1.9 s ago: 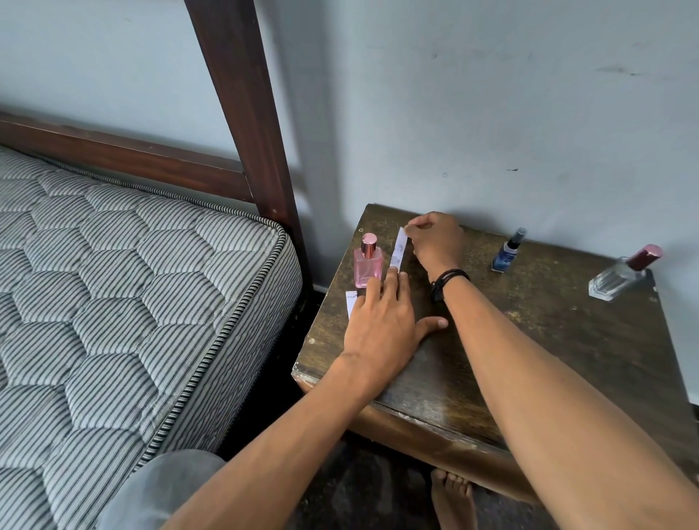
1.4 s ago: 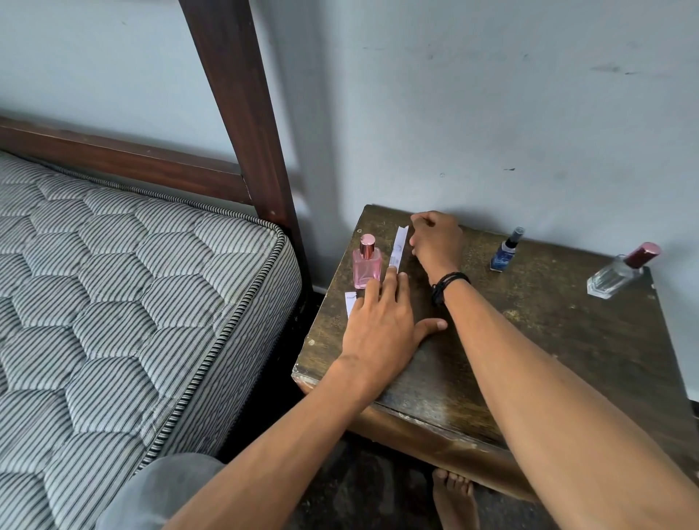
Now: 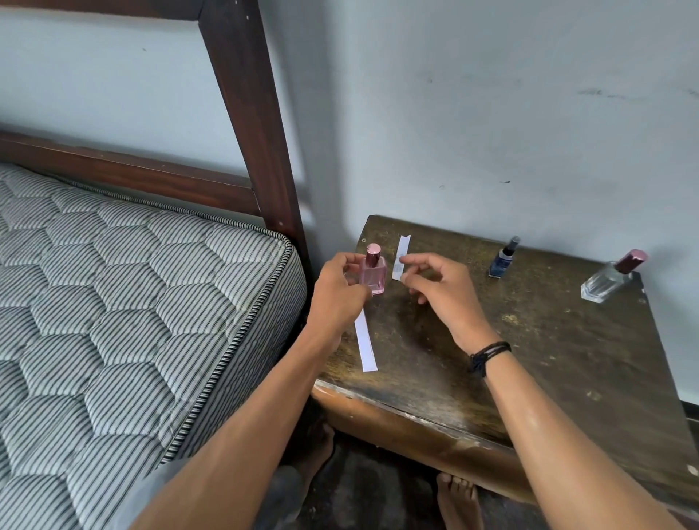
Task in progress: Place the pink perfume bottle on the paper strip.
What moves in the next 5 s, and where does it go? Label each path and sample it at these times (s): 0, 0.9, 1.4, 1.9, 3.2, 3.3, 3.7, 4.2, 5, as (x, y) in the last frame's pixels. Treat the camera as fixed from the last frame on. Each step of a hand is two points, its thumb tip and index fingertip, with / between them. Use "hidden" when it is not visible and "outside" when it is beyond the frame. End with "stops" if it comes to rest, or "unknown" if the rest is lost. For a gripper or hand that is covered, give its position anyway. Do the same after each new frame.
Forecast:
pink perfume bottle: (372, 271) (386, 240) (413, 215) (408, 220) (408, 222) (407, 222) (407, 223) (396, 210) (406, 223)
left hand: (367, 292)/(365, 263) (379, 252)/(382, 231) (394, 245)/(405, 221) (385, 246)/(395, 225) (380, 246)/(388, 227) (382, 247)/(389, 228) (388, 247)/(395, 229) (403, 228)/(406, 221) (393, 235)/(403, 216)
right hand: (406, 278)/(402, 261) (392, 255)/(392, 238) (415, 233)/(419, 216) (412, 235)/(416, 219) (410, 241)/(419, 221) (410, 240)/(418, 224) (407, 240)/(412, 227) (401, 234)/(406, 225) (409, 240)/(412, 224)

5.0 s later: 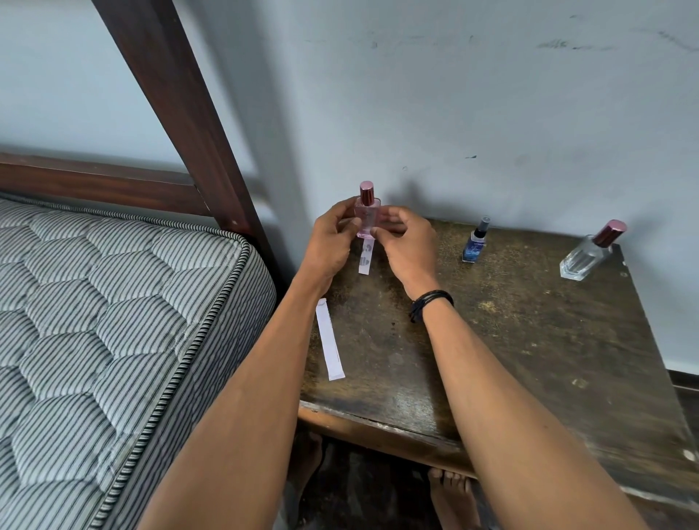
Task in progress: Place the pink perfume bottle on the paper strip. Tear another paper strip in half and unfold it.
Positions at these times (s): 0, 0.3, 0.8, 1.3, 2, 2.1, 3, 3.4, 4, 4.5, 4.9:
stack of paper strips with dark stripe: (329, 340) (329, 340) (329, 340) (329, 340) (330, 341) (330, 340) (331, 336) (341, 330) (336, 339) stops
single white paper strip: hidden hidden hidden hidden hidden hidden hidden (345, 302) (350, 299) (351, 311) (361, 304)
left hand: (355, 225)/(365, 203) (356, 225)/(365, 202) (352, 232)/(357, 208) (308, 268)/(314, 248) (331, 313)/(330, 297) (331, 314)/(331, 299) (309, 308)/(326, 294) (315, 312)/(328, 289) (326, 305)/(334, 303) (335, 313)/(341, 288) (342, 313)/(338, 297)
right hand: (374, 229)/(376, 212) (373, 229)/(377, 212) (392, 234)/(390, 207) (398, 245)/(391, 238) (332, 365)/(330, 340) (333, 365)/(328, 341) (342, 327)/(340, 328) (369, 304)/(365, 302) (373, 284)/(363, 296) (358, 300)/(358, 298) (361, 306)/(357, 306)

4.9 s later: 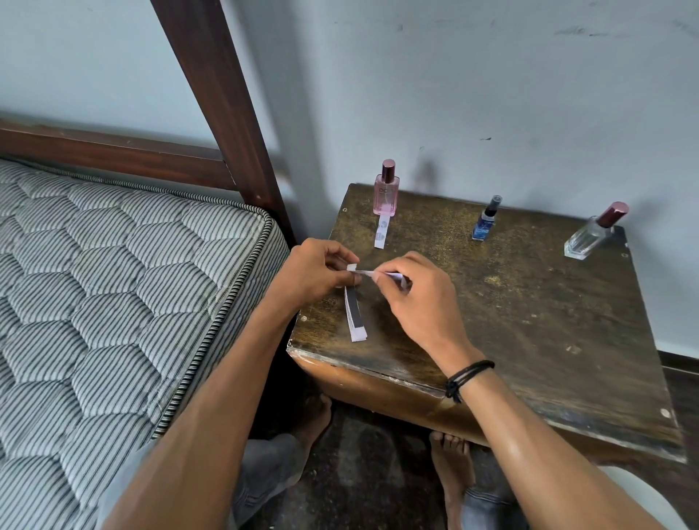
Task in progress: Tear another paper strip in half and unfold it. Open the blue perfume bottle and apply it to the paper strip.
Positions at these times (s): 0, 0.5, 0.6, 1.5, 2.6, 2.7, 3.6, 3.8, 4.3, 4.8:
stack of paper strips with dark stripe: (354, 307) (343, 313) (343, 312) (349, 294) (424, 296) stops
single white paper strip: (377, 274) (385, 274) (385, 274) (426, 252) (456, 305) stops
left hand: (359, 282)/(356, 267) (357, 287)/(355, 281) (357, 288)/(356, 282) (344, 276)/(338, 269) (442, 288)/(444, 285) (442, 285)/(443, 284) (440, 276)/(443, 277) (439, 275)/(442, 276) (441, 267)/(442, 269) (440, 262)/(440, 264)
right hand: (377, 275)/(374, 275) (393, 268)/(386, 273) (393, 269)/(387, 274) (431, 248)/(425, 246) (464, 322)/(448, 307) (472, 319)/(458, 311) (504, 298)/(488, 310) (506, 281)/(487, 286) (486, 238)/(504, 230) (477, 219)/(486, 215)

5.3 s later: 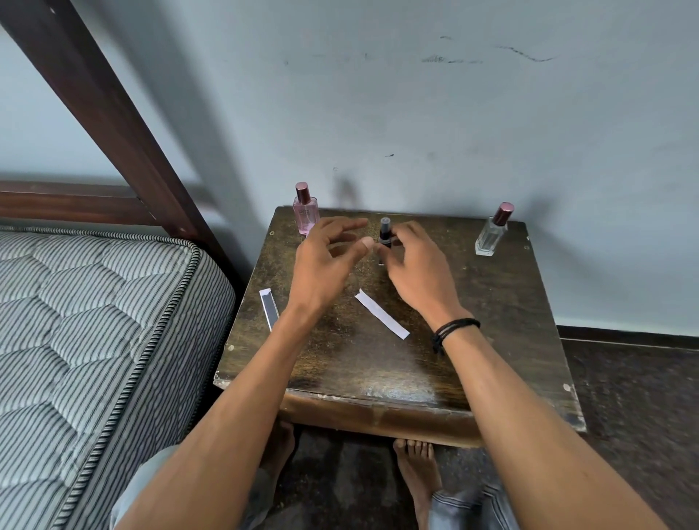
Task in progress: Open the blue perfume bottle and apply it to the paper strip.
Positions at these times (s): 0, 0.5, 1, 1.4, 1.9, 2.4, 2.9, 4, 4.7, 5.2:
small blue perfume bottle: (386, 240) (383, 262) (385, 258) (379, 255) (395, 252) (410, 259) (417, 269) (416, 284) (417, 299) (417, 298)
small clear bottle cap: (386, 223) (369, 249) (368, 246) (361, 244) (306, 216) (318, 254) (329, 289) hidden hidden hidden
left hand: (371, 240)/(367, 223) (364, 243)/(364, 232) (359, 240)/(362, 238) (354, 240)/(359, 241) (299, 208)/(310, 214) (337, 277)/(340, 270) (333, 294)/(339, 281) (370, 293)/(371, 287) (365, 278)/(370, 276) (365, 279)/(372, 278)
right hand: (377, 244)/(384, 238) (368, 265)/(372, 265) (371, 254)/(374, 252) (369, 252)/(372, 250) (387, 250)/(384, 248) (399, 246)/(393, 228) (402, 262)/(397, 233) (399, 278)/(394, 252) (402, 304)/(391, 277) (404, 289)/(390, 272)

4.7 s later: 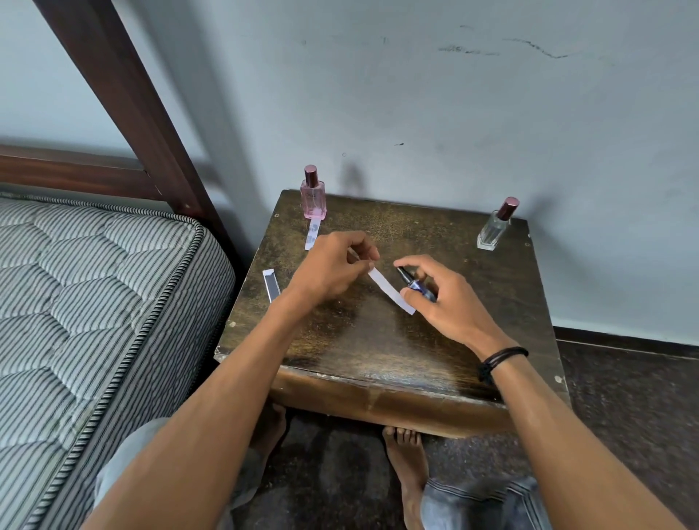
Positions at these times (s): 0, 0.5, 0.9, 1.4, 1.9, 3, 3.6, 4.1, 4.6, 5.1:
single white paper strip: (390, 290) (382, 297) (382, 296) (377, 290) (376, 288) (376, 291) (373, 285) (372, 285) (368, 280) (368, 280)
small blue perfume bottle: (418, 286) (418, 286) (410, 290) (394, 291) (393, 292) (401, 288) stops
left hand: (369, 263)/(373, 261) (368, 264)/(375, 263) (369, 264)/(375, 261) (365, 265)/(369, 261) (363, 267)/(366, 261) (358, 265)/(362, 258) (352, 260)/(356, 253) (352, 258)/(356, 252) (350, 248)/(360, 243) (350, 243)/(363, 241)
right hand: (403, 290)/(395, 263) (406, 277)/(393, 259) (389, 287)/(381, 272) (382, 286)/(378, 273) (384, 288)/(379, 275) (391, 285)/(380, 268) (397, 290)/(383, 276) stops

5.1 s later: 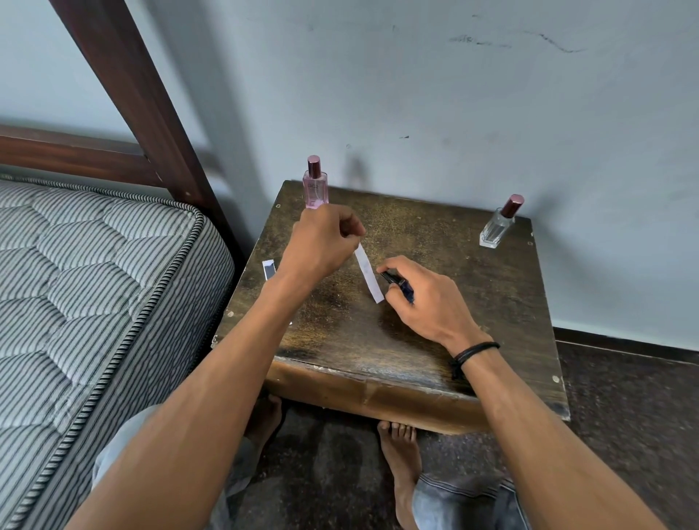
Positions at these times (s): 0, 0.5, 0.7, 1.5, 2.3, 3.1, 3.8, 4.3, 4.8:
small clear bottle cap: (333, 268) (333, 268) (333, 268) (333, 268) hidden hidden hidden (334, 264) (361, 243)
left hand: (352, 236)/(364, 234) (353, 237)/(364, 236) (354, 241)/(366, 239) (354, 242)/(359, 236) (357, 244)/(363, 239) (357, 247)/(365, 245) (355, 248)/(364, 246) (344, 275)/(347, 258) (364, 249)/(366, 239)
right hand: (393, 286)/(380, 270) (385, 282)/(381, 261) (380, 285)/(378, 268) (390, 277)/(380, 253) (387, 277)/(378, 256) (387, 276)/(379, 255) (388, 278)/(380, 255) (387, 275)/(381, 249) (385, 275)/(385, 248)

